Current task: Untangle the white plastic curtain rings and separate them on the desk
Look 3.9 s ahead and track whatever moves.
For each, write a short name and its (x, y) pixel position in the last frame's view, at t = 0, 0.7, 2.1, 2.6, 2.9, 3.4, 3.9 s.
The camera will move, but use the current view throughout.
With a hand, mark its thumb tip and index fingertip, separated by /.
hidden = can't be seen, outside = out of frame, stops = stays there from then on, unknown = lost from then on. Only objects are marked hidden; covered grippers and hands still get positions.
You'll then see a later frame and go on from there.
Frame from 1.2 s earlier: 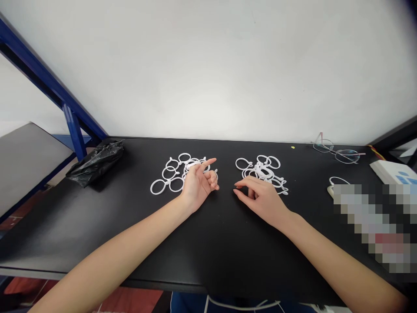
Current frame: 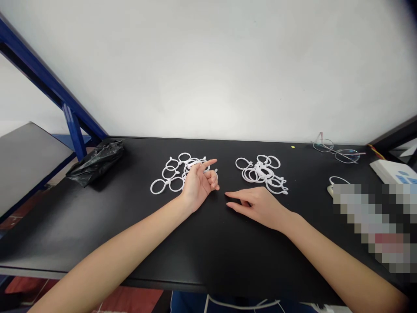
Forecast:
right hand: (230, 204)/(225, 195) (229, 203)/(226, 191) (231, 197)/(227, 189) (231, 198)/(226, 192) (230, 198)/(226, 191) (224, 206)/(227, 188) (225, 202)/(227, 187)

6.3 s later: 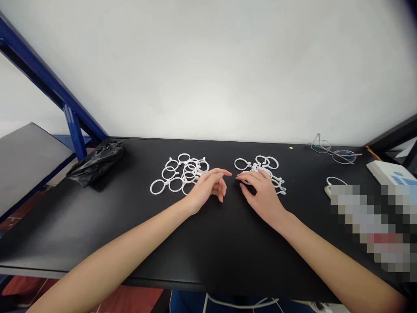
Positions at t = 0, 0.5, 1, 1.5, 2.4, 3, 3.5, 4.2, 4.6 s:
white plastic curtain ring: hidden (243, 177) (230, 184) (235, 191) (241, 200) (247, 190) (246, 192) (227, 193) (227, 196)
left hand: (224, 174)/(232, 177) (235, 183)/(239, 189) (235, 183)/(239, 179) (242, 198)/(242, 184) (247, 202)/(243, 196) (196, 181)/(206, 177) (202, 178)/(202, 182) (195, 185)/(205, 174) (199, 180)/(205, 172)
right hand: (243, 182)/(236, 181) (247, 184)/(241, 188) (234, 198)/(230, 198) (241, 188)/(238, 185) (242, 190)/(240, 197) (250, 179)/(249, 188) (247, 181)/(246, 188) (233, 189)/(229, 190) (235, 187)/(231, 187)

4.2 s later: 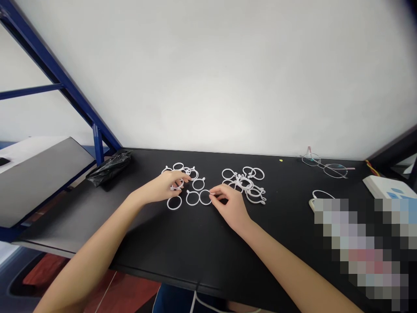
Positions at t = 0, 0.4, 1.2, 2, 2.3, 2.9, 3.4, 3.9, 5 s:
white plastic curtain ring: (228, 174) (228, 174) (223, 179) (211, 185) (207, 190) (211, 187) (211, 191) (211, 195) (211, 198)
left hand: (181, 190)/(191, 181) (185, 186)/(192, 179) (210, 212)/(215, 203) (205, 197)/(209, 190) (208, 200)/(211, 198) (208, 197)/(208, 203) (210, 203)/(209, 209) (210, 206)/(209, 213) (210, 206)/(206, 213)
right hand: (212, 195)/(208, 195) (214, 193)/(211, 193) (222, 189)/(217, 186) (213, 193)/(209, 197) (209, 198)/(206, 202) (218, 188)/(217, 186) (214, 190)/(213, 189) (212, 191)/(211, 192) (212, 191)/(211, 196)

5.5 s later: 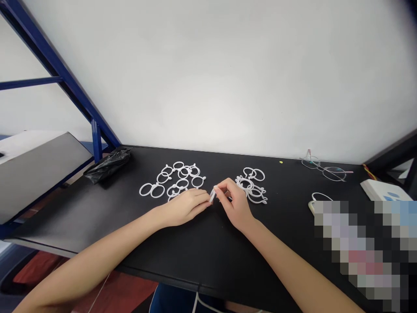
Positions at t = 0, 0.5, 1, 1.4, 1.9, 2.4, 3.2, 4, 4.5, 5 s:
white plastic curtain ring: (212, 195) (213, 195) (211, 194) (198, 194) hidden hidden hidden hidden hidden hidden
left hand: (210, 204)/(207, 210) (209, 204)/(208, 210) (209, 203)/(207, 207) (205, 199)/(198, 205) (204, 199)/(195, 202) (205, 200)/(195, 202) (205, 200)/(198, 203) stops
right hand: (217, 187)/(217, 195) (216, 187)/(210, 188) (216, 188)/(210, 186) (220, 187)/(214, 188) (216, 193)/(213, 189) (220, 189)/(218, 188) (232, 195)/(216, 193) (224, 196)/(212, 205) (222, 195)/(210, 204) (219, 195)/(210, 201)

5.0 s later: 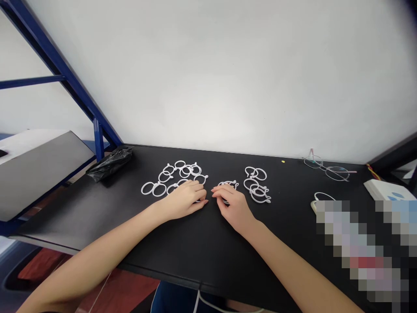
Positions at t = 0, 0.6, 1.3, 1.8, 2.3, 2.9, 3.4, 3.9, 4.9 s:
white plastic curtain ring: (227, 186) (228, 184) (228, 184) (226, 180) (225, 180) (222, 181) (221, 181) (220, 182) (218, 179)

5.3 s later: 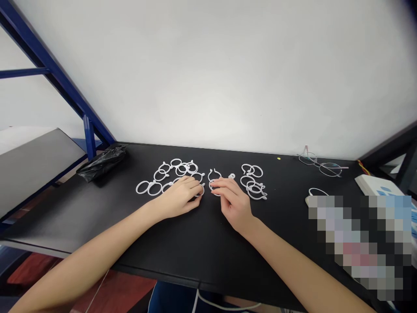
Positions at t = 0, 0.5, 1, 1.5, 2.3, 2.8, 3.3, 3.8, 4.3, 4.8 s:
white plastic curtain ring: (226, 182) (213, 199) (207, 203) (204, 192) (200, 189) (199, 189) (196, 191) (194, 190) (196, 190) hidden
white plastic curtain ring: (214, 177) (214, 177) (214, 177) (214, 177) (214, 177) (214, 177) (214, 177) (214, 181) (214, 181) (208, 186)
white plastic curtain ring: (216, 185) (216, 185) (216, 185) (216, 185) (216, 185) (216, 185) (216, 185) (220, 196) (219, 198) (203, 201)
left hand: (199, 195)/(201, 197) (204, 197)/(203, 192) (208, 216)/(209, 192) (205, 199)/(211, 178) (204, 198)/(201, 183) (204, 195)/(200, 185) (199, 189)/(196, 181) (194, 184)/(193, 179) (199, 187)/(200, 183) (203, 203)/(205, 187)
right hand: (224, 190)/(210, 196) (217, 193)/(210, 194) (211, 196)/(205, 196) (213, 197)/(204, 179) (211, 195)/(208, 198) (210, 195)/(207, 197) (208, 197)/(202, 189) (213, 194)/(207, 195) (212, 195)/(206, 196) (208, 199)/(204, 205)

